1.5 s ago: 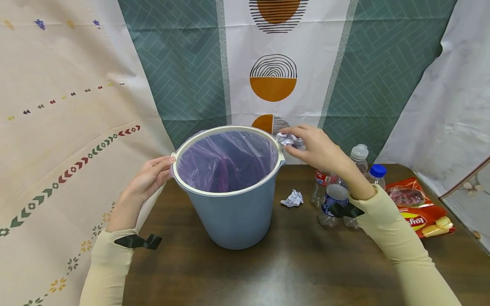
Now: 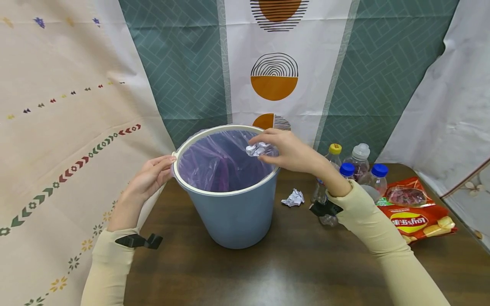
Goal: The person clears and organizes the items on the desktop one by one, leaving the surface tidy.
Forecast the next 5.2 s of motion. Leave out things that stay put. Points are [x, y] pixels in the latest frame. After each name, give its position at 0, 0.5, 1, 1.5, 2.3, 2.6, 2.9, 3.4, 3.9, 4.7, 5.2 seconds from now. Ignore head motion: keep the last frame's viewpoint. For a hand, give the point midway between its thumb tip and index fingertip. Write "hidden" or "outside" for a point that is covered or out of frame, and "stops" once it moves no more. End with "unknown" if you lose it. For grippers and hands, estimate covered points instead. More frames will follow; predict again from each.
right hand: [251, 152] [248, 157] [262, 150] [280, 144] [287, 157] [285, 166] [284, 170] [284, 177] [282, 186] [284, 197] [287, 197]

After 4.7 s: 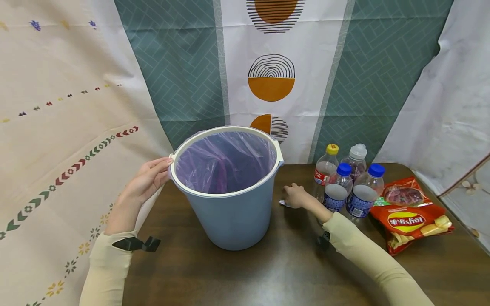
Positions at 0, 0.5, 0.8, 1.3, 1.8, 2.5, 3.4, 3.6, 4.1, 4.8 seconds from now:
crumpled white paper ball: [286, 202] [287, 203] [287, 203] [286, 202] [285, 197] [284, 193] [286, 188] [286, 187] [288, 185] [290, 181]
right hand: [282, 197] [285, 198] [289, 204] [287, 206] [286, 200] [285, 196] [284, 190] [285, 190] [285, 189] [288, 183]

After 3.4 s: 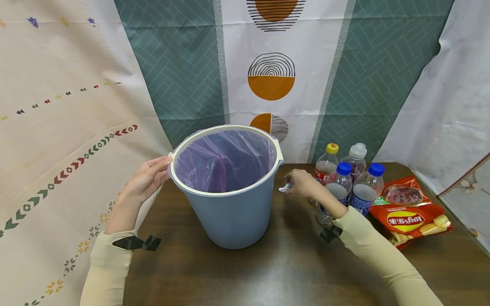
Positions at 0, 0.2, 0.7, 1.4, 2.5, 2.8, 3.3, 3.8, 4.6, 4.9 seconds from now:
crumpled white paper ball: [286, 187] [287, 186] [288, 184] [291, 179] [297, 171] [297, 171] [299, 168] [299, 164] [299, 159] [299, 157]
right hand: [284, 189] [285, 189] [285, 188] [288, 182] [293, 176] [293, 175] [295, 172] [295, 169] [294, 164] [293, 162]

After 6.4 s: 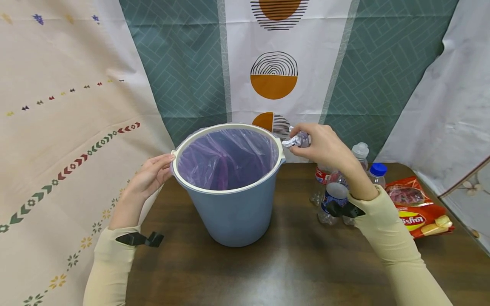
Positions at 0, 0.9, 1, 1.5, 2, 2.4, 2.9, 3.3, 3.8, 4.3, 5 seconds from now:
crumpled white paper ball: [297, 139] [261, 144] [257, 147] hidden hidden hidden hidden hidden hidden hidden hidden
right hand: [289, 143] [253, 146] [249, 147] [246, 151] [269, 143] [291, 142] [313, 148] [329, 154] [340, 163] [333, 179] [327, 178]

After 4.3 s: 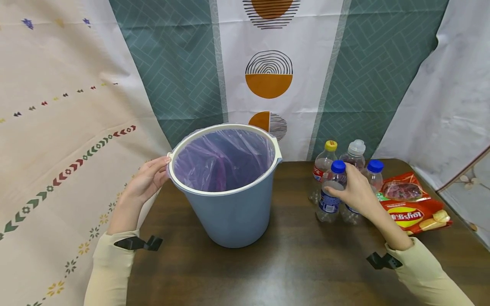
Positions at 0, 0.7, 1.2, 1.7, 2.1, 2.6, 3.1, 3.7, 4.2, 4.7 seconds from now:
Pepsi bottle with blue cap: [331, 193] [324, 190] [321, 182] [318, 174] [316, 169] [317, 163] [316, 152] [316, 134] [316, 121] [319, 106]
right hand: [330, 177] [323, 176] [323, 166] [321, 158] [320, 150] [318, 140] [321, 125] [323, 104] [329, 89] [338, 77]

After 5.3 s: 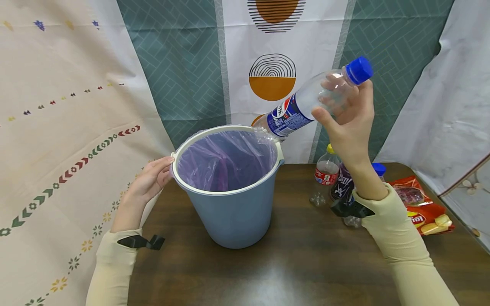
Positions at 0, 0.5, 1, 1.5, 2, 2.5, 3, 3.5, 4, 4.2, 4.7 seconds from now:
Pepsi bottle with blue cap: [307, 104] [275, 125] [263, 149] [236, 173] stops
right hand: [329, 88] [288, 109] [263, 127] [263, 124] [283, 125] [298, 136] [321, 134] [336, 137] [356, 146] [359, 153] [362, 169]

